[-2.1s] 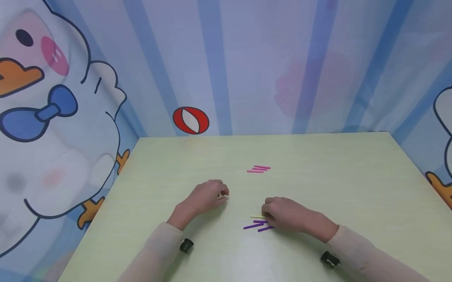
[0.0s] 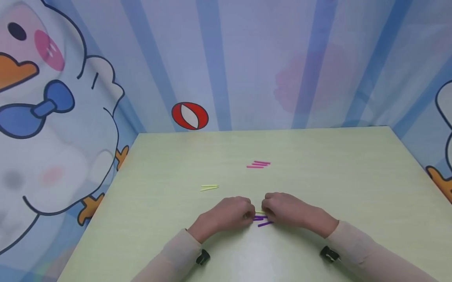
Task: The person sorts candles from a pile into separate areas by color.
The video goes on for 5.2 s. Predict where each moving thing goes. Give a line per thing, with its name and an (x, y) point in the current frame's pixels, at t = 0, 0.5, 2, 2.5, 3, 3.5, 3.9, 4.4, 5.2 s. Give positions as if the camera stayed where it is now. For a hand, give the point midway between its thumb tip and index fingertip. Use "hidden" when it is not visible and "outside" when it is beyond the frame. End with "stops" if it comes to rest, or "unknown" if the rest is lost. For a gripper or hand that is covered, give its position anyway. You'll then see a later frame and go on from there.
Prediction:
purple candle: (266, 224) (266, 224) (266, 224) (266, 224) (267, 223) (270, 222) (275, 221) (277, 220) (288, 197)
right hand: (263, 208) (263, 208) (263, 208) (268, 210) (270, 214) (274, 213) (280, 213) (280, 214) (290, 195)

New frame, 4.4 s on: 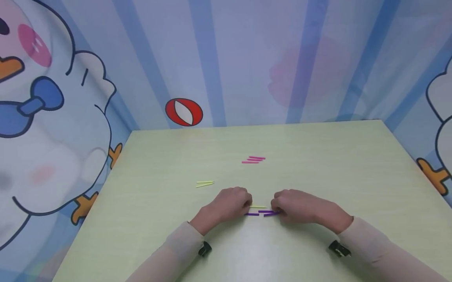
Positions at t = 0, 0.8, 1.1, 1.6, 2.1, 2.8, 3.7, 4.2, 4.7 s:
purple candle: (272, 215) (283, 192) (294, 186) (306, 182) (315, 178) (318, 179) hidden hidden (319, 178)
right hand: (275, 209) (285, 190) (294, 186) (306, 182) (313, 178) (315, 178) (295, 179) (284, 188) (273, 197)

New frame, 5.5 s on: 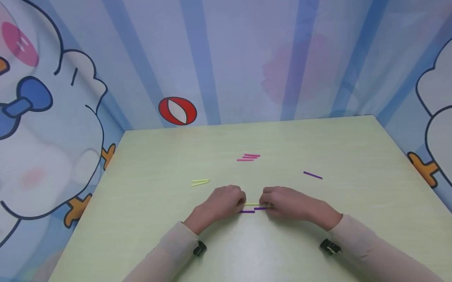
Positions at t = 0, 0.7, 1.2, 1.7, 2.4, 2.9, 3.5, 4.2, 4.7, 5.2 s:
purple candle: (263, 208) (263, 210) (264, 208) (273, 196) (294, 186) (304, 180) (310, 177) (311, 177) hidden hidden
right hand: (261, 204) (260, 206) (261, 204) (270, 194) (290, 185) (298, 179) (304, 177) (305, 176) (301, 174) (296, 175)

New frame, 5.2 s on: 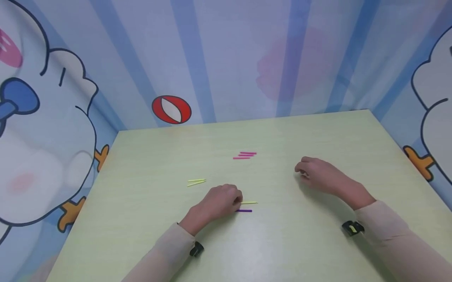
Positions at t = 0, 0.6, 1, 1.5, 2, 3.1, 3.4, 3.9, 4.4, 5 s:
purple candle: (244, 211) (244, 211) (244, 211) (244, 211) (244, 211) (254, 207) (253, 207) (257, 201) (268, 189) (285, 177)
right hand: (292, 172) (270, 179) (259, 188) (250, 202) (247, 206) (255, 203) (254, 203) (258, 197) (268, 187) (284, 177)

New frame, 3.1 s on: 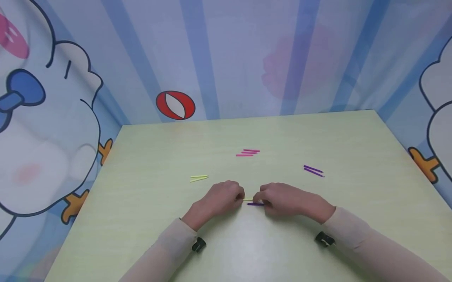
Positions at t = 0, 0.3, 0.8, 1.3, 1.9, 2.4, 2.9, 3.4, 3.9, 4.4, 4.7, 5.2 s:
purple candle: (256, 204) (255, 205) (259, 198) (271, 187) (288, 175) (297, 169) (305, 164) (310, 163) (313, 164) (313, 164) (312, 164) hidden
right hand: (257, 200) (257, 201) (261, 195) (271, 185) (287, 175) (295, 170) (302, 166) (307, 164) (309, 165) (310, 165) (309, 165) (296, 165)

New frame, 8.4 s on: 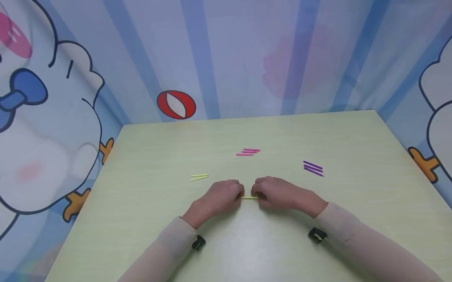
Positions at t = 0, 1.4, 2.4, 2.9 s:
yellow candle: (249, 197) (240, 194) (217, 188) (210, 187)
left hand: (238, 192) (230, 189) (209, 185) (202, 184)
right hand: (254, 194) (244, 188) (223, 183) (215, 182)

